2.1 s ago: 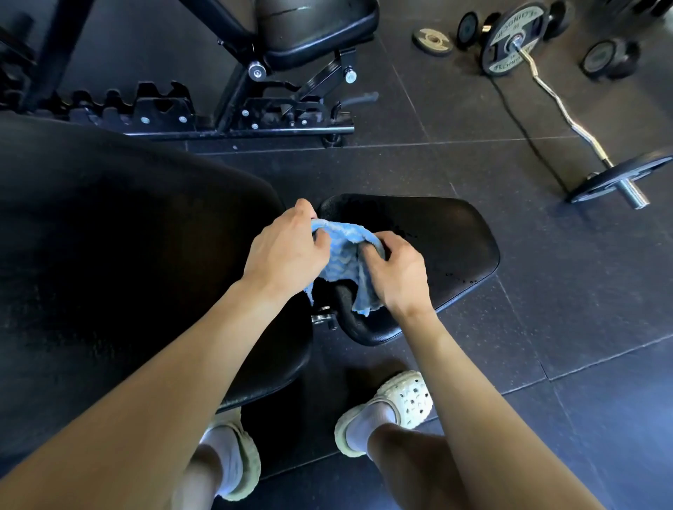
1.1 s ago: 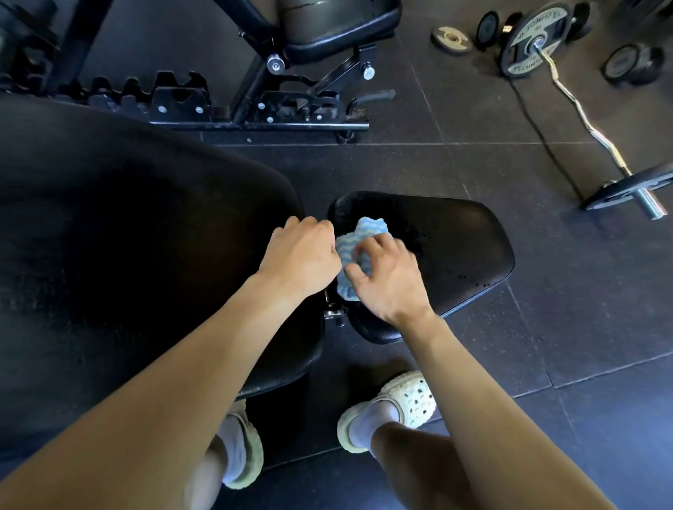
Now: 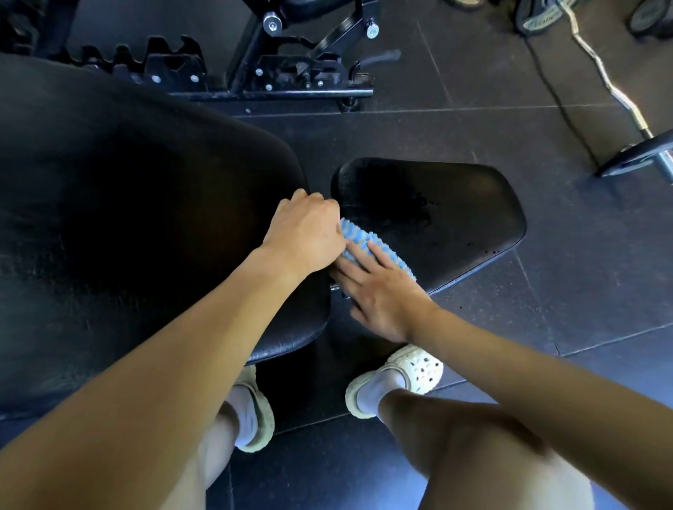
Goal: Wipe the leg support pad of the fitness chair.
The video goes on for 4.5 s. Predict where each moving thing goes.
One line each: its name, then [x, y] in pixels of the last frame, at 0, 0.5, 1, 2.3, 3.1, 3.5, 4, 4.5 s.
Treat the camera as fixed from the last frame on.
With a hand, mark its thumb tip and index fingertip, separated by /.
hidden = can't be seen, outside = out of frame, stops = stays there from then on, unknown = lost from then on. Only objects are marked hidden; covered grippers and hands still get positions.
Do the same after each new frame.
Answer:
blue patterned cleaning cloth: [370, 250] [374, 234] [395, 228] [439, 244] [435, 276] [447, 299] [424, 305] [443, 283]
left hand: [332, 220]/[331, 223] [342, 229]/[341, 237] [357, 234]/[356, 240] [386, 270]/[386, 249] [389, 273]/[387, 252] [390, 266]/[388, 247] [384, 268]/[388, 250] [392, 264]/[393, 246]
right hand: [351, 305]/[337, 264] [354, 269]/[354, 228] [365, 265]/[371, 225] [415, 257]/[433, 230] [431, 273]/[455, 282] [466, 293]/[452, 292] [448, 299]/[442, 305] [477, 271]/[467, 276]

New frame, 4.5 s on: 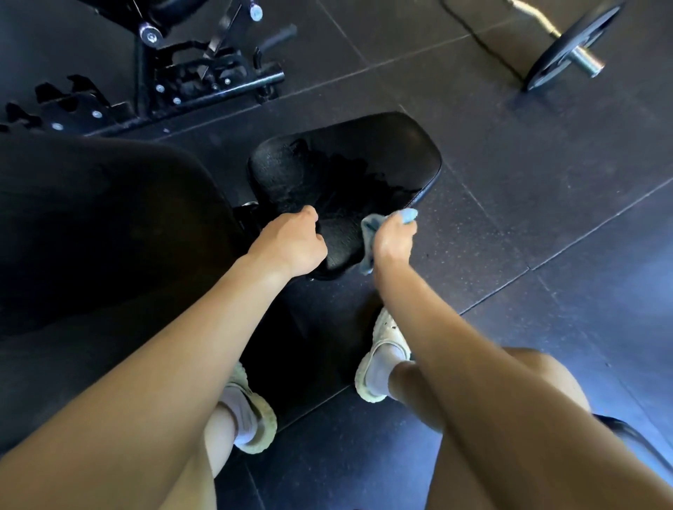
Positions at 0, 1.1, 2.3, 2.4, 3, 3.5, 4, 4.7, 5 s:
blue patterned cleaning cloth: [376, 233] [307, 144] [330, 153] [326, 145] [268, 149] [281, 133] [355, 120] [344, 154] [362, 140]
left hand: [314, 230]/[314, 214] [282, 166]/[277, 171] [299, 192]/[292, 184] [289, 187]/[281, 176] [246, 178]/[239, 173] [275, 171]/[270, 167] [325, 178]/[319, 174] [328, 177]/[322, 176] [332, 181]/[324, 178]
right hand: [399, 212]/[398, 220] [282, 169]/[285, 141] [328, 176]/[318, 151] [308, 170]/[305, 143] [247, 171]/[247, 156] [278, 139]/[288, 134] [335, 149]/[338, 119] [344, 176]/[335, 151] [347, 174]/[345, 144]

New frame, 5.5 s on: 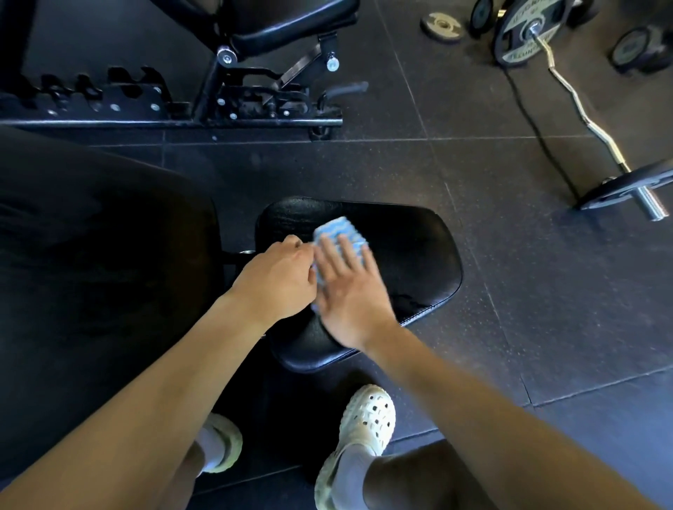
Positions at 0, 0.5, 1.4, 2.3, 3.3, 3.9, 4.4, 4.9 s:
blue patterned cleaning cloth: [339, 246] [301, 210] [345, 210] [425, 271] [450, 315] [408, 329] [428, 307] [445, 289]
left hand: [307, 268]/[301, 276] [274, 260]/[272, 264] [289, 254]/[287, 260] [352, 323]/[354, 305] [387, 315]/[386, 290] [385, 316]/[385, 293] [387, 314]/[386, 290] [397, 269]/[391, 257]
right hand: [314, 286]/[320, 245] [283, 245]/[285, 209] [336, 218]/[346, 191] [403, 290]/[418, 255] [468, 305]/[442, 303] [434, 320]/[399, 312] unknown

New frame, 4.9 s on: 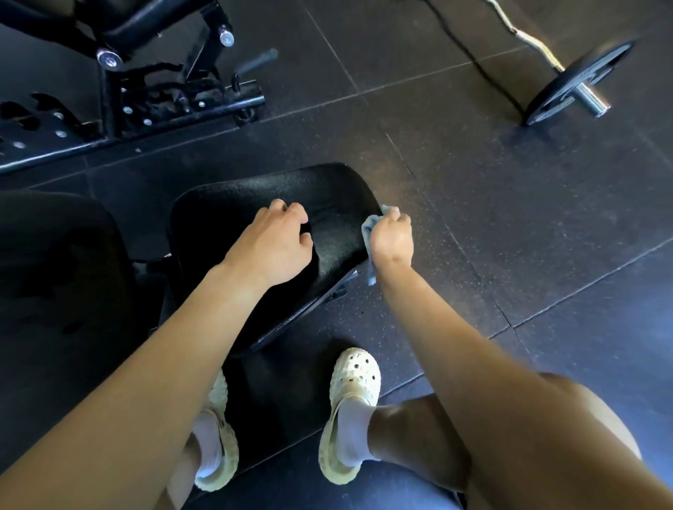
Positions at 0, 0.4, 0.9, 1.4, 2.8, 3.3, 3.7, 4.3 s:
blue patterned cleaning cloth: [373, 238] [364, 179] [338, 172] [289, 178] [226, 187] [167, 216] [178, 227] [190, 221]
left hand: [305, 230]/[300, 220] [289, 215]/[286, 203] [277, 210]/[274, 198] [228, 211]/[223, 201] [160, 252]/[169, 252] [162, 259]/[172, 262] [147, 278]/[165, 287] [160, 298]/[181, 306]
right hand: [391, 211]/[387, 213] [342, 161]/[346, 164] [288, 171]/[296, 170] [235, 181]/[246, 183] [175, 189]/[197, 193] [174, 240]/[167, 228] [169, 271]/[178, 266] [199, 241]/[185, 225]

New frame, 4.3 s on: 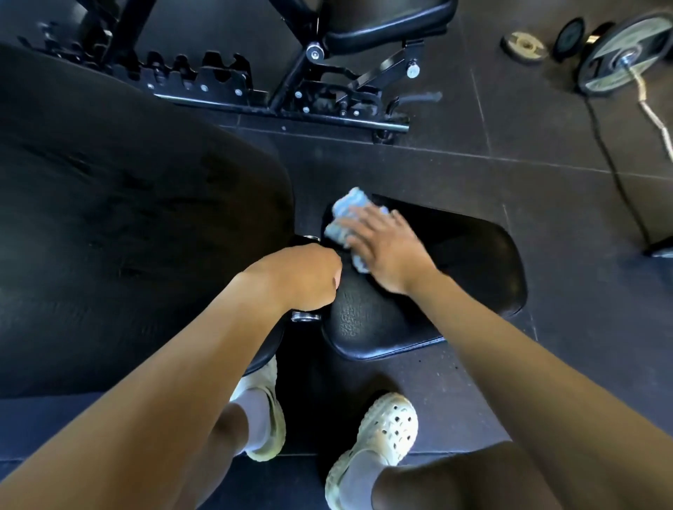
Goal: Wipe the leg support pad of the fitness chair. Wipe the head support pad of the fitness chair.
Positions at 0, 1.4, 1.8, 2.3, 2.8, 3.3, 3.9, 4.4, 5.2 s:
blue patterned cleaning cloth: [354, 221] [491, 262] [469, 228] [433, 218] [463, 310] outside outside hidden hidden
left hand: [320, 279]/[326, 292] [433, 273]/[429, 266] [425, 267]/[420, 259] [399, 258]/[392, 251] [427, 345]/[422, 341] outside outside unknown
right hand: [356, 242]/[345, 221] [469, 284]/[479, 251] [442, 247]/[455, 219] [408, 246]/[417, 214] [463, 294]/[451, 282] outside outside unknown

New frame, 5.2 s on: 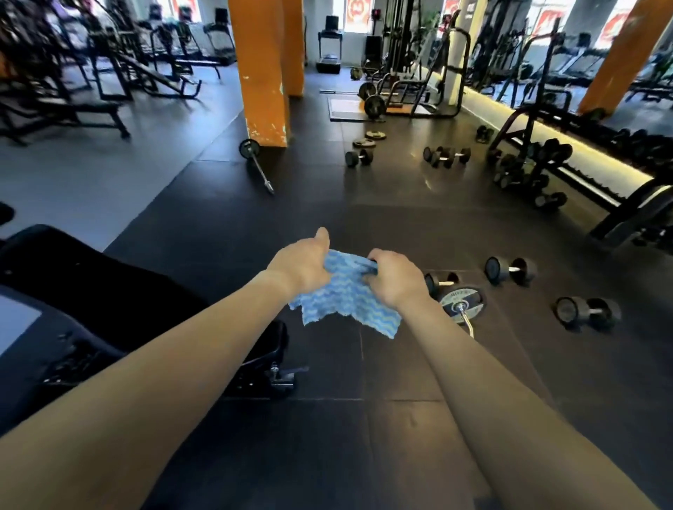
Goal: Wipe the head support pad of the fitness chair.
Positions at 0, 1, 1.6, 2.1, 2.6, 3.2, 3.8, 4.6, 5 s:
blue patterned cleaning cloth: [345, 292] [212, 224] [59, 206] outside outside outside outside outside outside
left hand: [317, 269]/[321, 255] [174, 216]/[181, 212] [12, 207]/outside outside outside outside outside outside outside
right hand: [369, 276]/[367, 272] [210, 218]/[209, 215] [69, 195]/[60, 197] outside outside outside outside outside outside

